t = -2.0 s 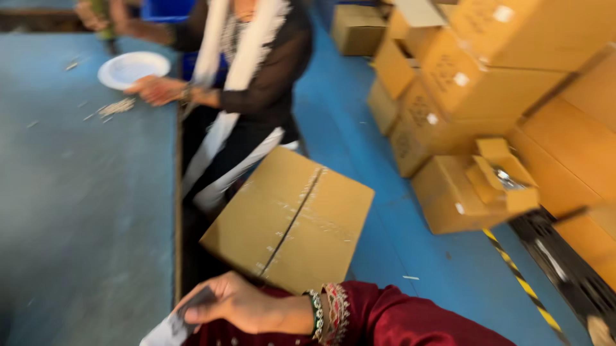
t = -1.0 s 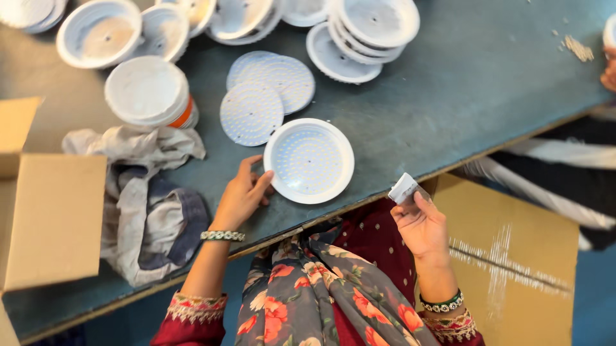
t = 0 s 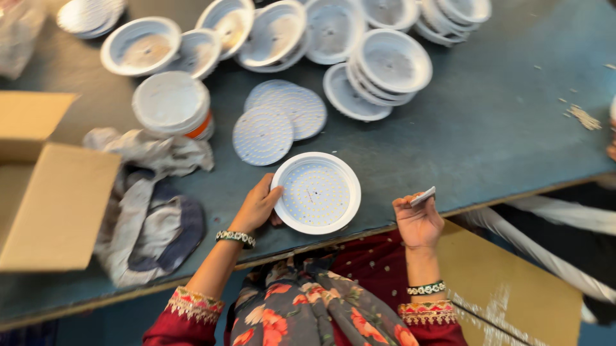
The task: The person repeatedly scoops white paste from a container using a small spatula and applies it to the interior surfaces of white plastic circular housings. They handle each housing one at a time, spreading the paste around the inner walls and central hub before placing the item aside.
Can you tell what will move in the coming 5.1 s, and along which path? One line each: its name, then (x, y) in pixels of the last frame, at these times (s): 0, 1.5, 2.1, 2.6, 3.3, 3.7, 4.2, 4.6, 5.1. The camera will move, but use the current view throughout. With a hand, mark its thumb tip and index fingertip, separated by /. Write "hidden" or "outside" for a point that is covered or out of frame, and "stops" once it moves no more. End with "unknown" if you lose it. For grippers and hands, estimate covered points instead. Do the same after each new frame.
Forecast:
small metal spatula: (423, 197) (400, 205) (369, 179) (169, 96) (164, 104) (178, 96) (175, 113) (214, 89) (254, 74)
white housing with LED board: (316, 192) (542, 78) stops
white round housing: (395, 61) (325, 187) (329, 190) (322, 188) (322, 191) (324, 190) (327, 200) (322, 197) (329, 189)
left hand: (283, 186)/(285, 183) (315, 225)/(324, 209) (306, 168)/(306, 156) (300, 162)/(303, 153) (301, 164)/(303, 147) (304, 162)/(306, 152) (309, 166)/(308, 154) (304, 165)/(307, 148) (306, 163)/(310, 155)
right hand: (434, 199)/(428, 194) (412, 207)/(408, 199) (375, 174)/(373, 171) (183, 94)/(167, 102) (182, 106)/(168, 112) (192, 93)/(175, 95) (191, 113)/(172, 108) (216, 84)/(214, 82) (267, 80)/(262, 69)

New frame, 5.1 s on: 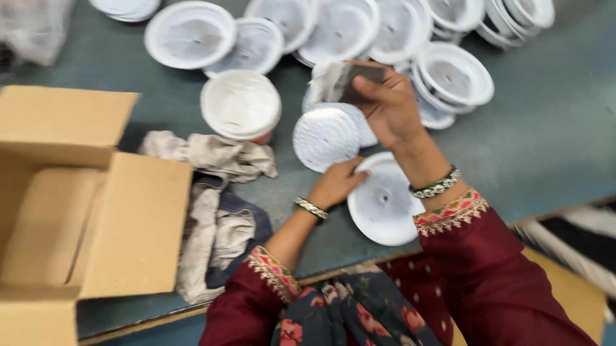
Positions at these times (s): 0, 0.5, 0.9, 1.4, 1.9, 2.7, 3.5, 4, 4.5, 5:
small metal spatula: (346, 83) (387, 185) (382, 181) (403, 209) (369, 178) (374, 187) (371, 213) (401, 207) (392, 182) (401, 196)
left hand: (369, 173)/(367, 162) (361, 168)/(359, 164) (357, 167)/(359, 160) stops
right hand: (363, 91)/(356, 78) (404, 199)/(391, 189) (390, 196)/(380, 187) (422, 220)/(408, 207) (382, 186)/(371, 179) (390, 194)/(376, 187) (390, 230)/(371, 221) (428, 215)/(406, 209) (410, 193)/(396, 188) (422, 208)/(405, 199)

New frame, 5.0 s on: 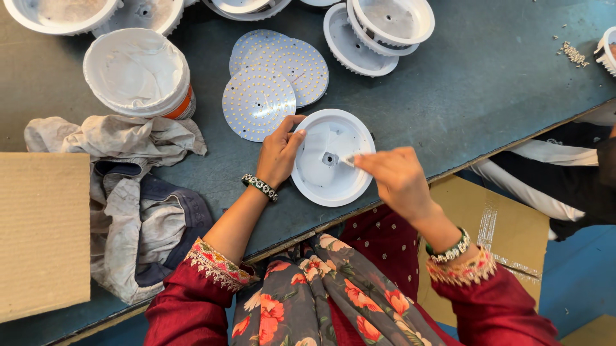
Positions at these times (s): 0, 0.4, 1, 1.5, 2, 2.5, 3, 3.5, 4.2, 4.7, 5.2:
small metal spatula: (350, 161) (331, 147) (346, 162) (369, 158) (342, 175) (361, 170) (351, 186) (349, 180) (384, 179) (350, 78) (121, 43)
white round housing: (332, 158) (330, 157) (332, 157) (337, 167) (337, 166) (337, 168) (336, 169) (336, 167) (342, 166) stops
round LED board: (259, 104) (259, 104) (259, 104) (259, 104) (259, 104) (259, 104) (259, 104) (259, 104) (267, 100) (259, 110) (246, 102)
left hand: (301, 132)/(305, 121) (301, 131)/(304, 120) (301, 132)/(304, 121) (298, 152)/(290, 145) (312, 141)/(314, 133) (312, 142)/(314, 132) (310, 141)/(310, 132) (307, 141)/(308, 131) (300, 130)/(262, 62) (207, 99)/(271, 75) (202, 94)/(258, 70)
right hand: (373, 170)/(354, 163) (350, 153)/(334, 150) (364, 172)/(349, 163) (381, 164)/(371, 156) (359, 180)/(348, 175) (375, 177)/(366, 170) (367, 197)/(354, 183) (364, 188)/(353, 180) (388, 182)/(387, 171) (367, 88)/(362, 76) (125, 42)/(115, 31)

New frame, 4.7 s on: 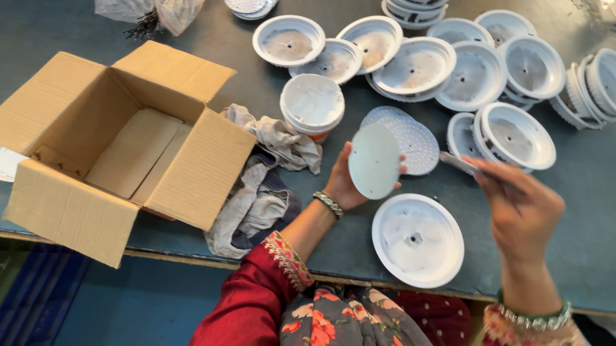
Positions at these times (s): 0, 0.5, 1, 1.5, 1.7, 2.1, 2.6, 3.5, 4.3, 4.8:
small metal spatula: (464, 165) (308, 88) (312, 102) (332, 60) (350, 57) (396, 102) (359, 167) (375, 183) (371, 177) (379, 168)
round LED board: (374, 161) (367, 153) (367, 149) (366, 148) (364, 148) (364, 152) stops
left hand: (343, 140)/(393, 141) (338, 136)/(383, 134) (339, 133)/(382, 133) (336, 133)/(382, 131) (334, 135)/(379, 132) (327, 137)/(380, 134) (331, 142)/(371, 135) (352, 156)/(364, 130) (353, 159)/(355, 127) (343, 151)/(372, 134)
right hand: (476, 178)/(475, 167) (311, 89)/(308, 81) (315, 103)/(307, 98) (336, 62)/(329, 53) (355, 56)/(350, 46) (401, 107)/(397, 96) (370, 188)/(361, 170) (386, 193)/(383, 182) (382, 186)/(380, 175) (390, 176)/(387, 167)

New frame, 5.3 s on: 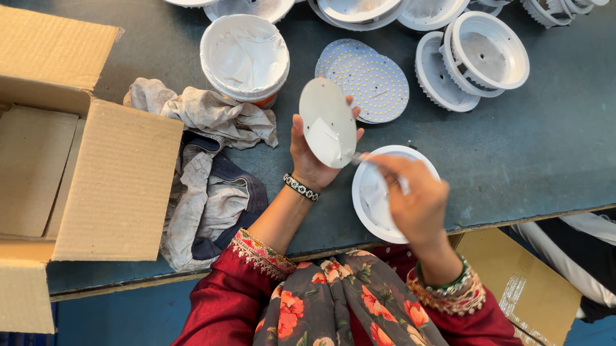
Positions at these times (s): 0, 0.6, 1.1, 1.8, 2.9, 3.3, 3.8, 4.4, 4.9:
small metal spatula: (364, 159) (383, 109) (366, 123) (377, 119) (351, 147) (353, 167) (354, 150) (365, 116) (343, 122)
round LED board: (327, 123) (353, 137) (351, 136) (329, 123) (323, 128) (321, 128) (326, 130) stops
left hand: (296, 120)/(335, 90) (335, 154)/(352, 92) (342, 152)/(343, 91) (301, 129)/(329, 84) (282, 115)/(322, 83) (294, 129)/(312, 83) (306, 135)/(313, 82) (302, 130)/(336, 81) (296, 125)/(331, 80)
right hand: (381, 168)/(372, 155) (390, 116)/(392, 104) (371, 127)/(372, 113) (384, 127)/(381, 112) (367, 158)/(355, 153) (376, 176)/(363, 161) (358, 152)/(357, 141) (373, 122)/(371, 110) (362, 128)/(354, 120)

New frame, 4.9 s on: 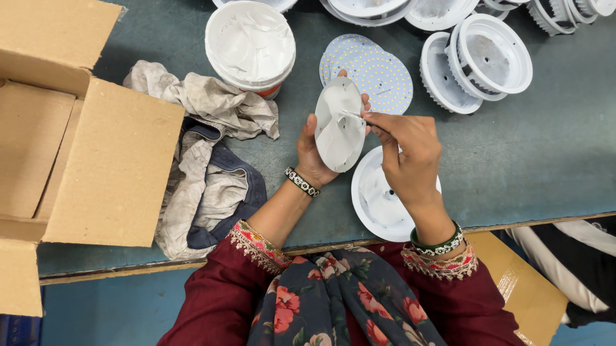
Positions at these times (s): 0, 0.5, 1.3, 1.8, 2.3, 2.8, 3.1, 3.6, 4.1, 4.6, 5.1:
small metal spatula: (356, 116) (367, 118) (355, 108) (331, 118) (330, 137) (396, 178) (485, 203) (518, 239) (545, 273) (538, 270) (523, 224)
white round housing: (393, 192) (393, 192) (393, 192) (393, 192) (393, 192) (393, 192) (393, 192) (393, 192) (527, 157) outside outside
round LED board: (340, 124) (337, 122) (340, 125) (334, 120) (331, 117) (334, 120) (407, 180) (398, 190) (528, 157) outside outside
white round housing: (495, 53) (495, 53) (495, 53) (495, 53) (495, 53) (495, 53) (495, 53) (495, 53) (495, 53) (495, 62) (434, 157)
left hand: (307, 117)/(343, 73) (302, 111)/(338, 72) (323, 133)/(335, 72) (305, 128)/(326, 73) (303, 124)/(319, 76) (290, 107)/(340, 75) (409, 211)/(431, 144) (374, 176)/(362, 142) (497, 168)/(478, 145) (475, 93)/(489, 75) (396, 179)/(410, 179)
right hand: (374, 124)/(367, 115) (381, 125)/(373, 115) (355, 114)/(356, 98) (342, 134)/(335, 119) (343, 154)/(334, 139) (405, 190)/(404, 178) (490, 207)/(496, 197) (523, 246)/(526, 237) (553, 282)/(554, 273) (548, 280)/(549, 271) (534, 233)/(535, 216)

